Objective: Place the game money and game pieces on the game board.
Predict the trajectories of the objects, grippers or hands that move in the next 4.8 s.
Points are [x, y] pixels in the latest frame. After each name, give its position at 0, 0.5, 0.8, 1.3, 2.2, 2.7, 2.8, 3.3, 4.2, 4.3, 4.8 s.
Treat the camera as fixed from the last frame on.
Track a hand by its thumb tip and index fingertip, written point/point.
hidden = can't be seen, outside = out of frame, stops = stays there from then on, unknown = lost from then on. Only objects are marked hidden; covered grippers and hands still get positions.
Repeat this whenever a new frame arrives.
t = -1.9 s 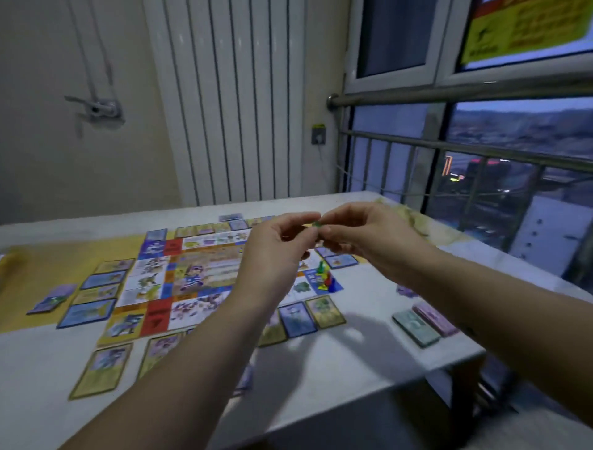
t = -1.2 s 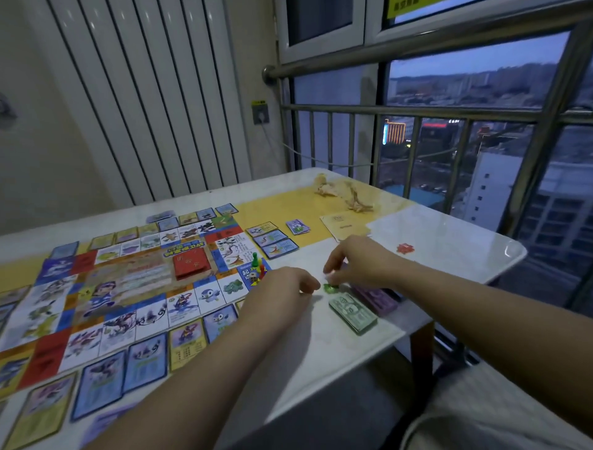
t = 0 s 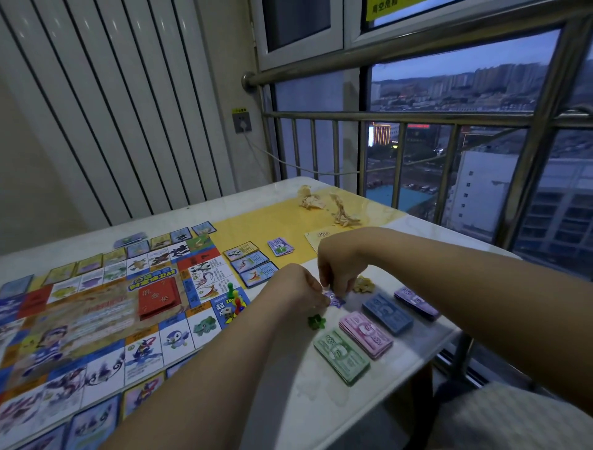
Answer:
bunch of purple star tokens: [334, 298] hidden hidden hidden [313, 271] [314, 276] [312, 272] [286, 269] [285, 278] [286, 279] [307, 275]
left hand: [330, 296]/[325, 292] [329, 297]/[325, 293] [314, 274]/[323, 281] [316, 280]/[328, 272] [308, 277]/[318, 266] [313, 272]/[321, 259] [307, 273]/[315, 258] [283, 271]/[288, 254] [286, 280]/[290, 262] [287, 280]/[291, 262] [305, 283]/[313, 265]
right hand: [335, 293]/[327, 285] [332, 274]/[319, 269] [323, 263]/[305, 257] [314, 271]/[298, 250] [320, 257]/[313, 242] [307, 265]/[307, 258] [307, 257]/[305, 250] [337, 305]/[322, 292] [337, 309]/[335, 296] [337, 309]/[336, 293] [310, 284]/[308, 270]

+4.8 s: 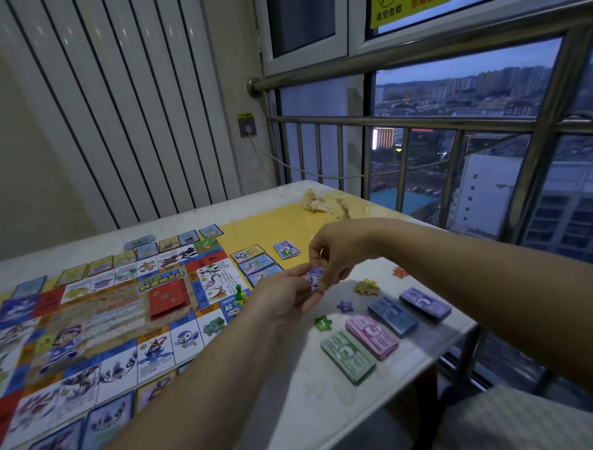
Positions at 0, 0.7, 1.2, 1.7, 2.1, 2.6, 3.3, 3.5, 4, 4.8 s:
bunch of purple star tokens: [314, 277] [294, 280] [291, 275] [236, 273] [21, 393] outside [139, 315] [168, 289] [178, 278] [6, 307]
purple star token: hidden hidden hidden hidden hidden hidden [157, 277] [259, 237] hidden hidden
purple star token: [346, 306] [346, 306] [343, 309] [286, 292] [91, 449] outside stops
left hand: [312, 285]/[320, 268] [294, 280]/[302, 273] [291, 274]/[299, 266] [242, 266]/[248, 261] [39, 370]/[47, 362] outside [146, 303]/[156, 298] [168, 287]/[183, 276] [181, 277]/[189, 274] outside/[20, 288]
right hand: [317, 287]/[315, 272] [332, 298]/[329, 288] [340, 314]/[343, 301] [283, 295]/[284, 294] outside outside [156, 275]/[158, 281] [253, 233]/[256, 234] [220, 225]/[221, 232] [109, 247]/[115, 252]

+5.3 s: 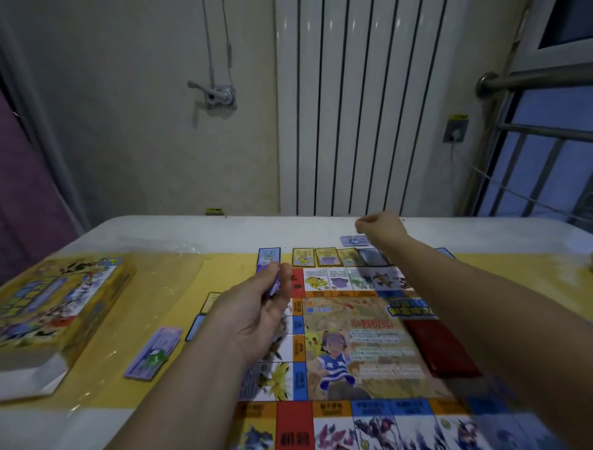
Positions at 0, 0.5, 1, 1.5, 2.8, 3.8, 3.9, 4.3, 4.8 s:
bunch of purple star tokens: [274, 284] [212, 371] [147, 377] [105, 380] outside outside outside outside outside
purple star token: hidden hidden [131, 354] [148, 332] [151, 383] stops
left hand: [281, 266]/[288, 268] [216, 339]/[229, 335] [149, 346]/[159, 345] [106, 357]/[113, 351] outside outside outside outside outside
right hand: [358, 221]/[356, 226] [207, 349]/[202, 347] [138, 347]/[138, 348] [148, 323]/[152, 324] outside outside outside outside outside

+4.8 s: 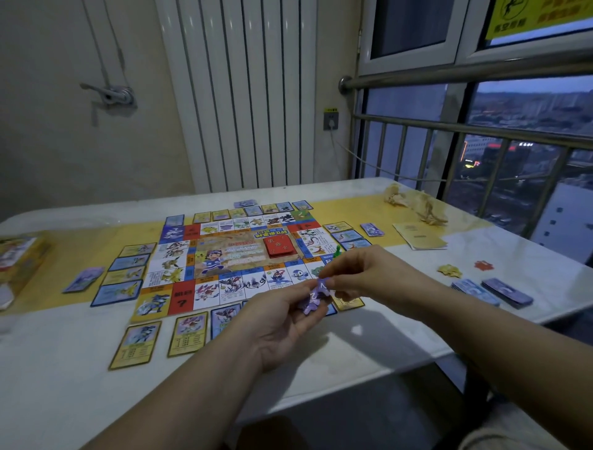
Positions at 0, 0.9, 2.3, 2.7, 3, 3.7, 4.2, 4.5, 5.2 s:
bunch of purple star tokens: [316, 298] [306, 223] [431, 283] stops
bunch of yellow star tokens: [449, 271] [449, 271] [449, 271] [446, 269] [450, 264] [451, 264] [451, 261] [447, 245] [490, 230]
left hand: [316, 288]/[327, 290] [305, 218]/[326, 217] [412, 260]/[422, 259] [421, 259]/[412, 261] [446, 271]/[439, 267] [443, 273]/[442, 266] [448, 268]/[451, 259] [445, 249]/[446, 242] [457, 268]/[454, 265]
right hand: [320, 283]/[315, 278] [307, 224]/[292, 213] [451, 265]/[436, 252] [452, 276]/[439, 266] [449, 278]/[451, 272] [450, 275]/[454, 269] [449, 273]/[451, 269] [440, 253]/[440, 247] [475, 231]/[477, 226]

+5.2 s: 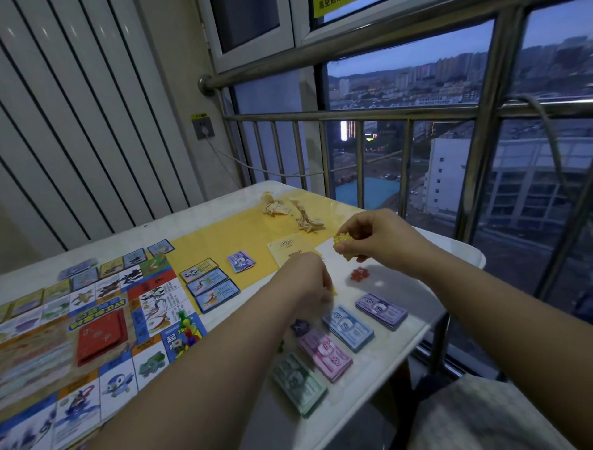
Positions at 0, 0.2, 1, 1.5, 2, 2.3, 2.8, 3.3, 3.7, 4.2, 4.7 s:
bunch of yellow star tokens: [344, 244] [352, 249] [240, 321] [105, 413] outside outside outside [27, 448] [35, 406] [129, 307] [63, 321]
yellow star token: [333, 291] [333, 293] [182, 345] outside outside stops
yellow star token: hidden hidden hidden hidden hidden hidden hidden hidden [93, 321] [239, 260] [239, 260]
left hand: [331, 290]/[331, 284] [333, 291]/[331, 279] [183, 336]/[182, 341] outside outside outside outside/[70, 398] [14, 411]/[69, 386] [39, 368]/[65, 358] [133, 303]/[146, 288] [71, 299]/[88, 300]
right hand: [333, 246]/[335, 238] [341, 252]/[344, 244] [230, 310]/[223, 301] outside outside outside outside outside [75, 338]/[90, 332] [231, 246]/[230, 246] [60, 281]/[74, 288]

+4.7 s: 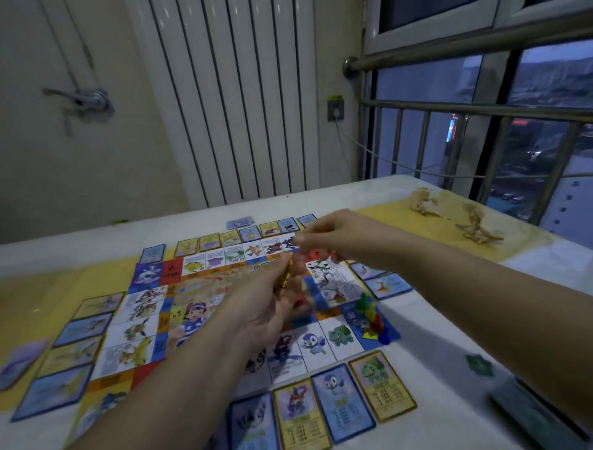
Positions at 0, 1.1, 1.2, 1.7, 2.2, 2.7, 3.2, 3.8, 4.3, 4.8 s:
bunch of yellow star tokens: [286, 273] hidden hidden hidden outside outside [248, 359] [538, 324] [526, 336] [526, 336]
yellow star token: hidden hidden hidden hidden outside [2, 375] [2, 375] hidden hidden hidden
left hand: [292, 255]/[302, 260] [141, 266]/[154, 254] [135, 267]/[151, 255] [14, 354]/[36, 342] outside outside [233, 322]/[274, 316] [479, 338]/[476, 324] [488, 316]/[478, 310] [475, 309]/[476, 314]
right hand: [292, 238]/[292, 245] [229, 207]/[237, 207] [211, 207]/[216, 209] outside/[5, 354] outside outside [238, 373]/[237, 363] [535, 322]/[537, 322] [547, 291]/[535, 285] [569, 321]/[564, 308]

